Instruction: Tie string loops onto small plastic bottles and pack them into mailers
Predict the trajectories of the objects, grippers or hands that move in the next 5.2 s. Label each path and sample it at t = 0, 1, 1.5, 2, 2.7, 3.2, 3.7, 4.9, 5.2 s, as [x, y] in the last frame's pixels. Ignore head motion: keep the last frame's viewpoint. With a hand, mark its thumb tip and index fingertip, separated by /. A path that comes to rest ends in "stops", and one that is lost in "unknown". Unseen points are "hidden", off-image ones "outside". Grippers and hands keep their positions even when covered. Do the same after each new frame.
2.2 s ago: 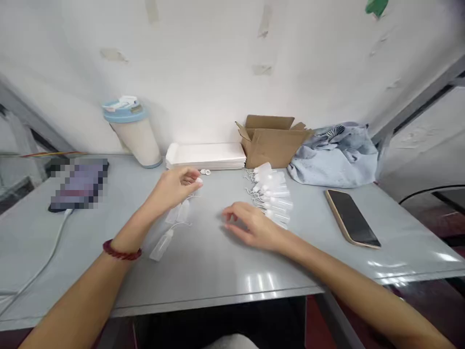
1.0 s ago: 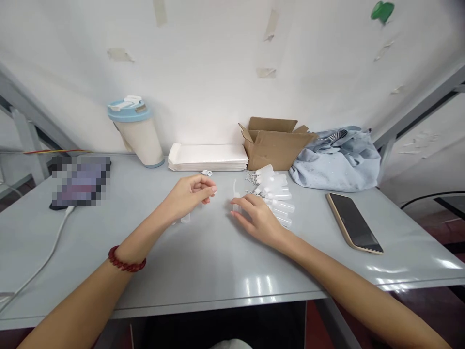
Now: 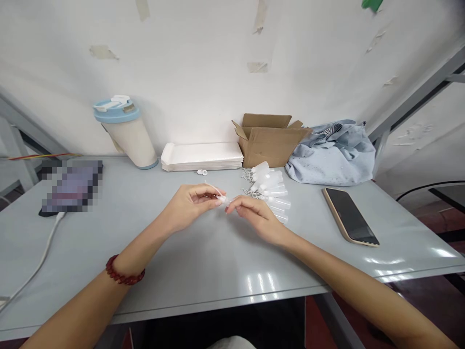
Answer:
small translucent plastic bottle: [229, 204] [238, 211] [236, 208] [233, 202] [234, 204] [237, 206] [237, 205] [245, 194] [269, 172]
white needle-tip bottle cap: [222, 200] [225, 203] [223, 201] [224, 202] [225, 204] [227, 205] [228, 204] [235, 192] [260, 170]
left hand: [225, 201]/[224, 201] [228, 203]/[229, 211] [229, 204]/[229, 211] [228, 204]/[228, 207] [229, 202]/[220, 221] [230, 207]/[229, 212] [231, 203]/[222, 223] [208, 186]/[213, 195] [190, 179]/[203, 175]
right hand: [238, 207]/[228, 215] [238, 203]/[233, 208] [236, 202]/[227, 198] [236, 200]/[232, 206] [240, 198]/[239, 211] [238, 193]/[251, 212] [239, 194]/[244, 214] [245, 192]/[245, 202] [270, 172]/[265, 174]

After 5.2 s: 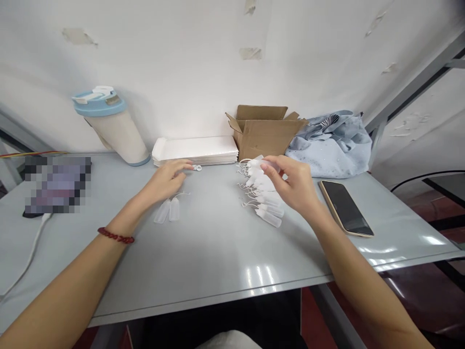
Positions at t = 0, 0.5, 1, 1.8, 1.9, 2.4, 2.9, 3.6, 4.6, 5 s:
small translucent plastic bottle: [264, 166] [272, 180] [273, 192] [268, 193] [268, 193] hidden hidden hidden hidden hidden
small translucent plastic bottle: [174, 209] [174, 209] [174, 209] [174, 209] [174, 209] [174, 209] [174, 209] [176, 204] [229, 197] [227, 202]
white needle-tip bottle cap: [254, 164] [259, 181] [261, 194] hidden hidden hidden hidden hidden hidden hidden
white needle-tip bottle cap: [195, 167] [198, 167] [196, 170] [195, 170] [195, 170] [189, 173] hidden hidden [211, 190] [214, 193]
left hand: [184, 175]/[197, 171] [197, 175]/[202, 170] [196, 173]/[201, 174] [195, 177]/[200, 174] [195, 175]/[198, 173] [193, 172]/[196, 173] [183, 166]/[185, 169] [180, 166]/[183, 167] [219, 194]/[218, 190] [220, 196]/[221, 195]
right hand: [264, 165]/[260, 168] [265, 183]/[264, 185] [269, 197]/[267, 194] [272, 204]/[272, 199] [271, 204]/[272, 198] [257, 191]/[264, 197] [198, 240]/[200, 218] [173, 207]/[183, 200] [228, 195]/[218, 197] [226, 196]/[224, 212]

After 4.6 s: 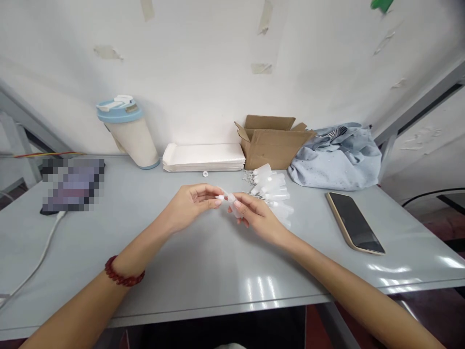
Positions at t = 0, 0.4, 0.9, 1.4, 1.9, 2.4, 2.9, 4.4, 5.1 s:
small translucent plastic bottle: [235, 205] [234, 210] [236, 211] [237, 213] [237, 214] [237, 205] [237, 204] [238, 212] [238, 206]
white needle-tip bottle cap: [220, 198] [223, 201] [224, 205] [225, 206] [223, 207] [222, 202] [223, 204] [228, 208] [227, 206]
left hand: [225, 201]/[224, 197] [227, 203]/[227, 201] [228, 206]/[228, 207] [228, 209]/[230, 209] [229, 212]/[231, 215] [228, 206]/[225, 212] [225, 202]/[215, 220] [229, 207]/[229, 214] [231, 203]/[222, 221]
right hand: [234, 202]/[224, 204] [232, 203]/[230, 219] [235, 201]/[229, 205] [234, 201]/[229, 205] [233, 203]/[230, 208] [229, 211]/[230, 204] [234, 207]/[231, 204] [236, 200]/[233, 220] [235, 208]/[230, 207]

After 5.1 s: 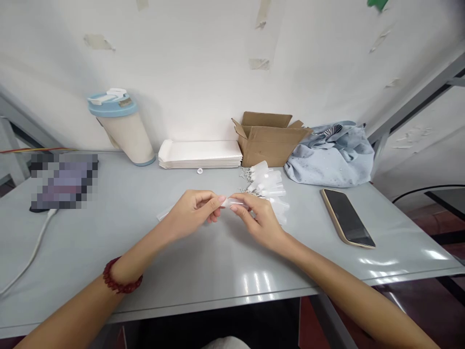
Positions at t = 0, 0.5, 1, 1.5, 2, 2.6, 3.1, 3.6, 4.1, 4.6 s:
small translucent plastic bottle: [235, 203] [236, 205] [248, 188] [269, 188] [268, 188] hidden hidden hidden hidden hidden
small translucent plastic bottle: [164, 214] [164, 214] [164, 214] [164, 214] [164, 214] [164, 214] [165, 213] [205, 213] [212, 211] [217, 211]
white needle-tip bottle cap: [225, 203] [225, 205] [239, 186] [260, 188] hidden hidden hidden hidden hidden hidden
white needle-tip bottle cap: [200, 171] [200, 171] [200, 171] [191, 177] [184, 182] [190, 176] [182, 166] [194, 183] [206, 197] [207, 203]
left hand: [228, 199]/[219, 217] [227, 208]/[226, 211] [210, 184]/[211, 186] [202, 179]/[208, 176] [185, 183]/[191, 187] [195, 178]/[195, 180] [188, 166]/[185, 168] [204, 178]/[198, 183] [213, 196]/[220, 195] [213, 199]/[217, 201]
right hand: [233, 204]/[227, 203] [234, 197]/[247, 214] [246, 183]/[249, 198] [265, 190]/[261, 188] [262, 189]/[259, 186] [210, 227]/[208, 214] [160, 228]/[166, 214] [219, 222]/[207, 226] [226, 224]/[216, 235] [229, 222]/[229, 218]

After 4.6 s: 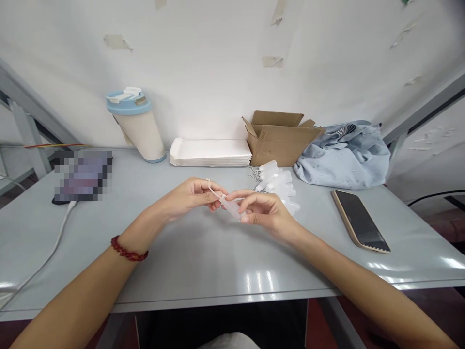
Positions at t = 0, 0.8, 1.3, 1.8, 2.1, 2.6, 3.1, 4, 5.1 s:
small translucent plastic bottle: [233, 208] [237, 193] [239, 195] [240, 195] [239, 195] [240, 195] [239, 191] [242, 197] [241, 199]
white needle-tip bottle cap: [222, 200] [224, 191] [226, 193] [227, 193] [228, 193] [229, 194] [229, 190] [233, 197] [234, 200]
left hand: [224, 197]/[228, 199] [228, 192]/[227, 190] [231, 194]/[229, 192] [232, 196]/[228, 193] [233, 196]/[229, 193] [233, 199]/[230, 202] [233, 189]/[232, 204] [236, 195]/[226, 215] [238, 198]/[228, 215]
right hand: [241, 220]/[241, 216] [247, 189]/[241, 190] [249, 186]/[242, 190] [240, 196]/[238, 192] [243, 192]/[237, 196] [246, 188]/[244, 204] [246, 189]/[240, 189] [247, 198]/[239, 195] [246, 191]/[244, 205]

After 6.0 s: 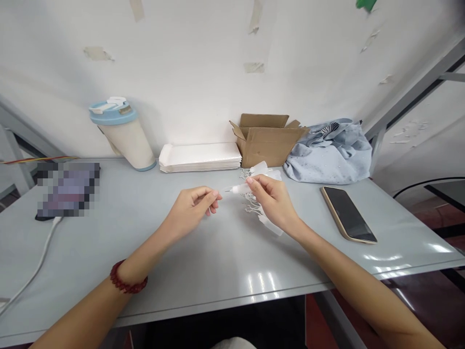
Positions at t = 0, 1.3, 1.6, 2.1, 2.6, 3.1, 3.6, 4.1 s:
small translucent plastic bottle: [243, 188] [243, 191] [243, 191] [240, 194] [239, 198] [239, 197] [238, 197] [234, 199]
white needle-tip bottle cap: [235, 189] [233, 192] [233, 192] [231, 194] [230, 199] [231, 198] [230, 199] [227, 201]
left hand: [220, 193]/[221, 204] [222, 193]/[220, 208] [221, 193]/[219, 209] [222, 196]/[222, 208] [223, 201]/[222, 214] [226, 202]/[226, 211] [226, 203]/[225, 210] [223, 205]/[222, 212]
right hand: [247, 178]/[251, 195] [249, 180]/[247, 194] [249, 180]/[247, 194] [243, 185]/[243, 197] [241, 188]/[241, 198] [243, 186]/[241, 197] [243, 185]/[243, 199] [237, 190]/[236, 200]

